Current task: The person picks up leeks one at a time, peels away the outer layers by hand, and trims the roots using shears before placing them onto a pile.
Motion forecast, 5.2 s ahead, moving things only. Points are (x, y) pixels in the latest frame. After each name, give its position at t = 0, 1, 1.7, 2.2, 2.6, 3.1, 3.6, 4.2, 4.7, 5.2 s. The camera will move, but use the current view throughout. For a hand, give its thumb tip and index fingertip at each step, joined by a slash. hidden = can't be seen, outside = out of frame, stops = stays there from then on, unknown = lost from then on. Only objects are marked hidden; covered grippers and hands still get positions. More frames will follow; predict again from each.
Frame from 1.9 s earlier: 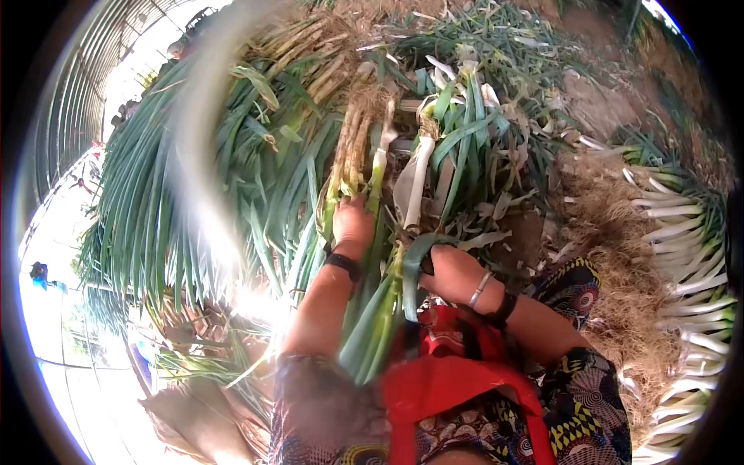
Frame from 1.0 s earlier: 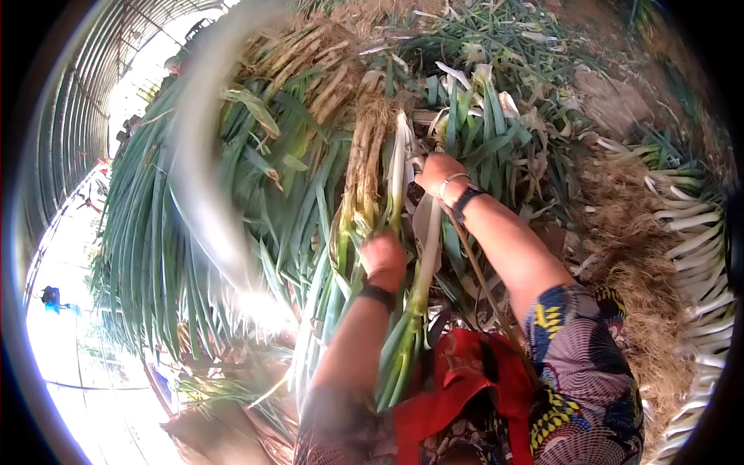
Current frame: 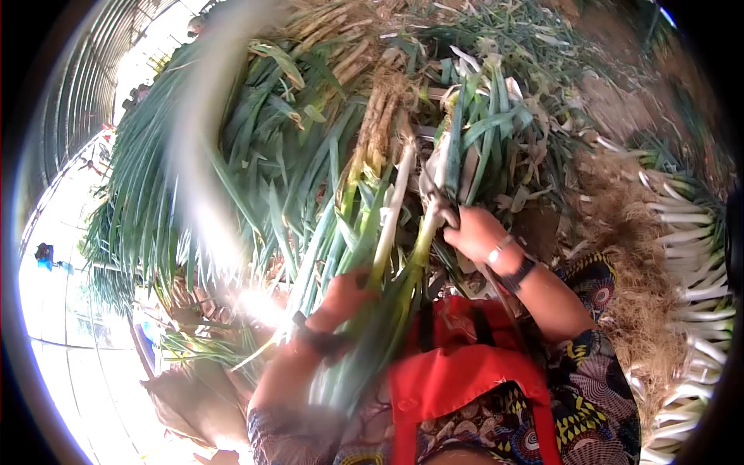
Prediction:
metal shears: (438, 201) (431, 259) (434, 248) (429, 169) (432, 186) (462, 162) (419, 256) (404, 250) (390, 207) (388, 240)
bunch of leeks: (363, 180) (368, 187) (387, 201) (389, 186) (389, 182) (392, 195) (389, 194) (382, 206) (382, 206) (381, 214)
left hand: (382, 295)/(372, 269) (372, 221)/(362, 213) (390, 244)/(381, 221) (390, 232)/(384, 221) (382, 236)/(377, 217) (391, 244)/(386, 226) (374, 219)/(360, 209) (370, 235)/(352, 217) (364, 231)/(354, 230) (352, 237)/(352, 234)
right hand: (449, 239)/(462, 233) (446, 292)/(464, 278) (445, 277)/(459, 267) (431, 186)/(440, 187) (437, 205)/(449, 206) (454, 195)/(468, 196) (435, 289)/(453, 276) (418, 277)/(432, 269) (404, 232)/(405, 225) (404, 261)/(408, 253)

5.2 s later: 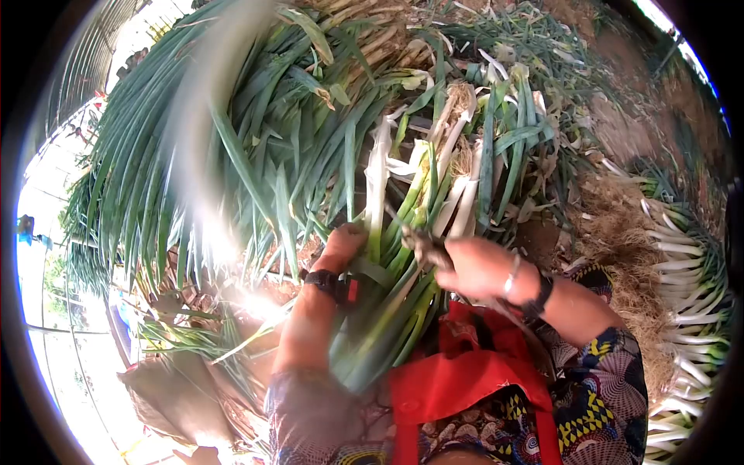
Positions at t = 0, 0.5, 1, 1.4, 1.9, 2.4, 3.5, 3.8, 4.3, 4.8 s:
metal shears: (425, 248) (413, 165) (419, 200) (485, 247) (492, 276) (499, 244) hidden hidden hidden (521, 281)
bunch of white-stemmed leeks: (415, 270) (415, 270) (415, 270) (415, 270) (439, 237) (429, 237) (452, 229) (439, 220) (436, 252) (414, 286)
peeled outer leek leaves: hidden hidden hidden hidden hidden hidden hidden hidden (473, 230) (536, 159)
left hand: (367, 235)/(364, 231) (385, 209)/(372, 202) (355, 234)/(352, 229) (375, 244)/(371, 232) (446, 246)/(434, 231) (433, 253)/(415, 236) (452, 277)/(434, 238) (456, 258)/(427, 209) (444, 303)/(415, 236) (410, 351)/(405, 292)
right hand: (443, 272)/(445, 263) (417, 182)/(427, 183) (431, 224)/(443, 222) (487, 267)/(497, 262) (497, 295)/(509, 287) (503, 274)/(503, 263) (479, 205)/(475, 205) (462, 234)/(450, 243) (492, 197)/(490, 194) (570, 93)/(574, 93)

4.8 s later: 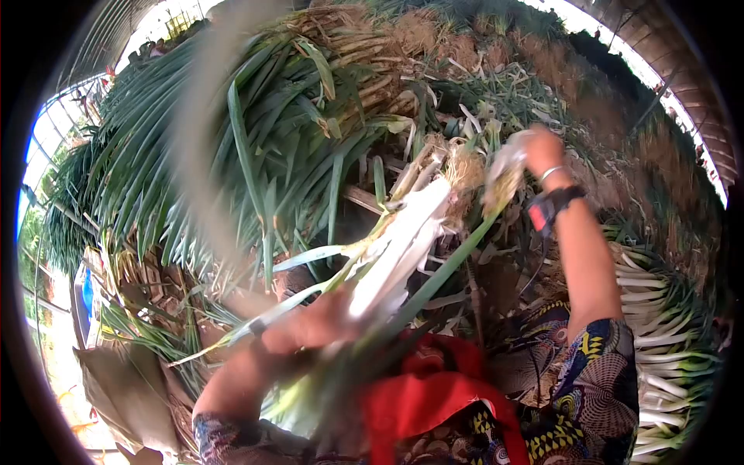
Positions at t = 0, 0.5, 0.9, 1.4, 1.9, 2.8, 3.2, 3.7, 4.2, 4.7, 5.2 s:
bunch of white-stemmed leeks: (378, 285) (360, 276) (360, 273) (351, 278) (315, 283) (326, 283) (332, 291) (350, 287) (355, 307) (347, 315) (374, 315)
peeled outer leek leaves: (494, 198) (469, 211) (446, 224) (452, 194) (521, 148) (490, 170) stops
left hand: (371, 338)/(370, 290) (348, 342)/(365, 289) (346, 340)/(350, 288) (348, 335)/(333, 295) (315, 343)/(314, 302) (330, 333)/(329, 302) (337, 343)/(336, 299) (346, 333)/(345, 300) (341, 331)/(343, 310) (343, 361)/(343, 308) (356, 372)/(364, 317)
right hand: (528, 141)/(531, 142) (425, 234)/(407, 208) (440, 188)/(438, 173) (456, 139)/(456, 137) (547, 100)/(547, 97) (501, 152)/(504, 141) (402, 252)/(402, 263) (447, 208)/(433, 162) (389, 269)/(373, 253) (410, 252)/(385, 225) (435, 240)/(439, 236)

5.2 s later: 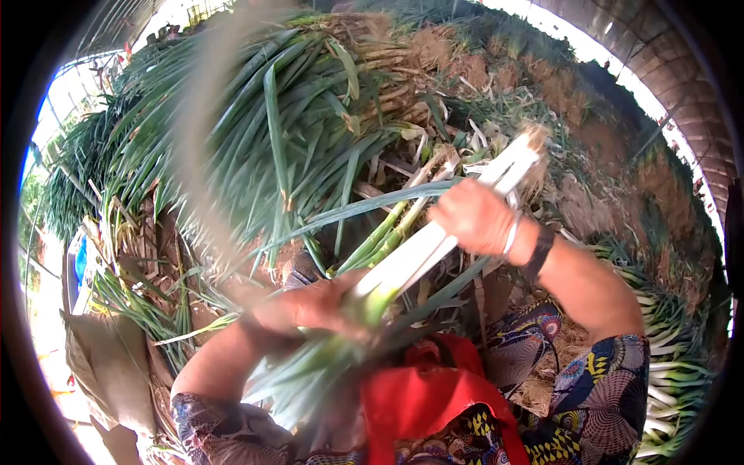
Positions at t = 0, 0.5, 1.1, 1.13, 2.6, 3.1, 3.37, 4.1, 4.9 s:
metal shears: (479, 296) (479, 296) (479, 296) (479, 296) (479, 296) (479, 296) (479, 296) (479, 296) (498, 246)
bunch of white-stemmed leeks: (395, 273) (570, 104) (555, 146) (554, 149) (665, 421) (655, 419) (659, 421) hidden hidden
bunch of leeks: (378, 238) (378, 238) (378, 238) (378, 238) (451, 223) (435, 223) (430, 225) (420, 228) (417, 227)
left hand: (369, 334)/(377, 288) (275, 272)/(274, 271) (515, 161)/(517, 169) (516, 158)/(522, 169) (420, 263)/(420, 271) (408, 251)/(409, 255) (407, 250)/(406, 254) (411, 253)/(410, 253) (403, 245)/(394, 237)
right hand: (448, 220)/(452, 217) (657, 160)/(657, 144) (647, 183)/(644, 162) (645, 182)/(641, 162) (655, 410)/(649, 419) (648, 407)/(657, 421) (659, 407)/(659, 426) (539, 277)/(541, 280) (507, 253)/(488, 243)

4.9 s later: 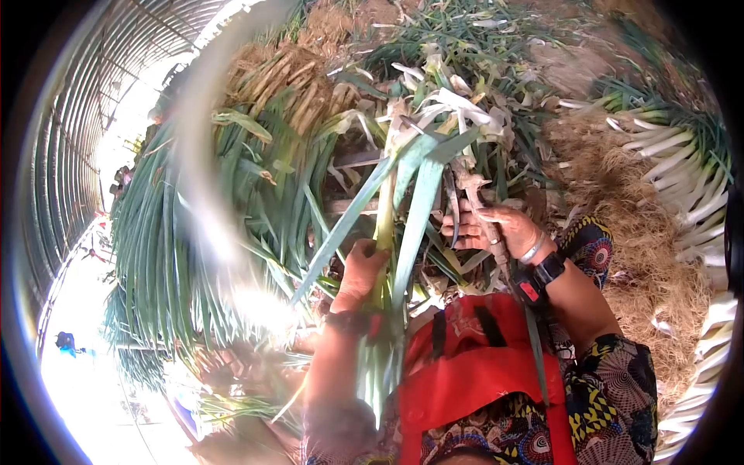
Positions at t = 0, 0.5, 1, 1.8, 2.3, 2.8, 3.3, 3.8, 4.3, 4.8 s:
metal shears: (474, 198) (438, 273) (425, 212) (427, 275) (419, 270) (398, 226) (418, 221) (419, 282) (418, 258) (417, 267)
bunch of leeks: (382, 230) (386, 231) (383, 231) (386, 243) (375, 240) (365, 254) (364, 256) (375, 256) (376, 252) (377, 248)
left hand: (386, 251)/(377, 245) (391, 256)/(380, 245) (393, 253)/(385, 241) (382, 254)/(370, 248) (359, 252)/(362, 248) (340, 286)/(341, 281) (342, 277)/(333, 264) (385, 268)/(362, 252) (385, 270)/(356, 253) (384, 270)/(356, 249)
right hand: (480, 209)/(454, 209) (455, 300)/(446, 278) (428, 231)/(440, 222) (438, 294)/(448, 274) (428, 285)/(437, 266) (405, 244)/(417, 230) (425, 247)/(438, 234) (439, 305)/(447, 284) (434, 291)/(443, 272) (433, 295)/(443, 275)

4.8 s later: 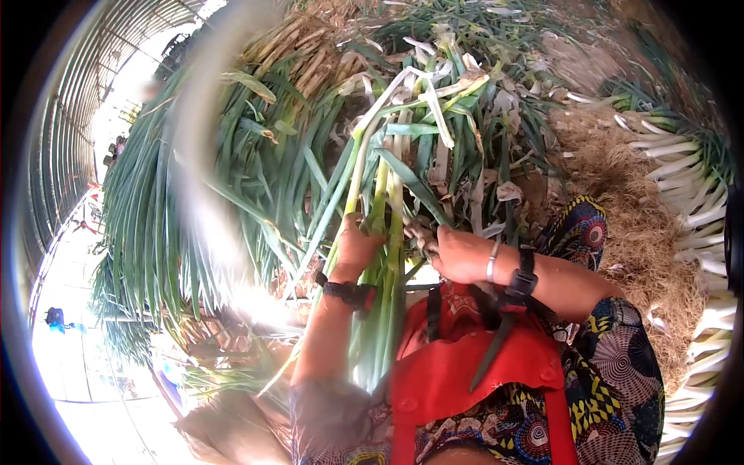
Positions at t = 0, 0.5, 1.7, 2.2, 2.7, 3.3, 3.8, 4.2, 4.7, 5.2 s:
metal shears: (421, 236) (421, 232) (421, 216) (415, 158) (415, 177) (409, 173) (398, 187) (403, 159) (433, 155) (443, 164)
bunch of leeks: (379, 215) (380, 214) (379, 214) (374, 212) (370, 224) (369, 227) (367, 232) (365, 235) (369, 224) (362, 219)
left hand: (385, 238)/(357, 216) (386, 237)/(359, 213) (386, 241)/(372, 214) (371, 256)/(364, 231) (365, 286)/(358, 256) (375, 287)/(369, 254) (379, 290)/(372, 258) (369, 277)/(365, 256) (354, 213)/(343, 205) (364, 229)/(350, 217)
right hand: (437, 266)/(448, 246) (435, 258)/(447, 242) (430, 244)/(442, 226) (420, 178)/(429, 171) (418, 197)/(432, 192) (416, 192)/(422, 186) (403, 205)/(410, 195) (403, 174)/(414, 170) (408, 186)/(410, 162) (367, 208)/(368, 212)

